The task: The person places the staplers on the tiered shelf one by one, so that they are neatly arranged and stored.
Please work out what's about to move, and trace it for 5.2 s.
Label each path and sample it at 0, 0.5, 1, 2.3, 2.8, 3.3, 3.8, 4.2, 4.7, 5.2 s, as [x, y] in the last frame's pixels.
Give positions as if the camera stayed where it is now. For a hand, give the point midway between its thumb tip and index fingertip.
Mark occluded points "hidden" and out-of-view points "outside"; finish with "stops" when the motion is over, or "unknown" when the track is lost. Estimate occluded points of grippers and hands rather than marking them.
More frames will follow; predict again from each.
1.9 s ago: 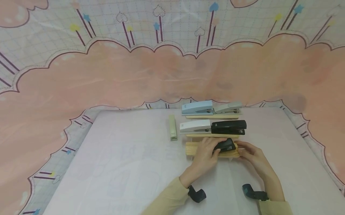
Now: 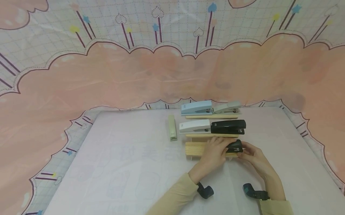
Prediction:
left hand: [228, 144] [223, 144] [217, 143] [180, 135] [172, 133] [167, 128] [167, 126] [168, 125] stops

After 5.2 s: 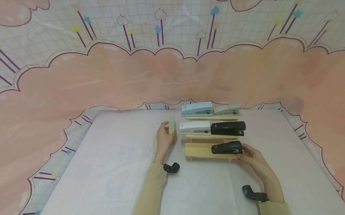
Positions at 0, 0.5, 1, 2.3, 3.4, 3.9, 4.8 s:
small pale green stapler: [172, 128] [172, 134] [171, 138] [167, 145] [170, 154] [174, 155] [192, 156]
left hand: [168, 126] [168, 133] [168, 137] [163, 145] [166, 152] [170, 153] [187, 153]
right hand: [233, 149] [235, 152] [235, 152] [234, 152] [234, 159] stops

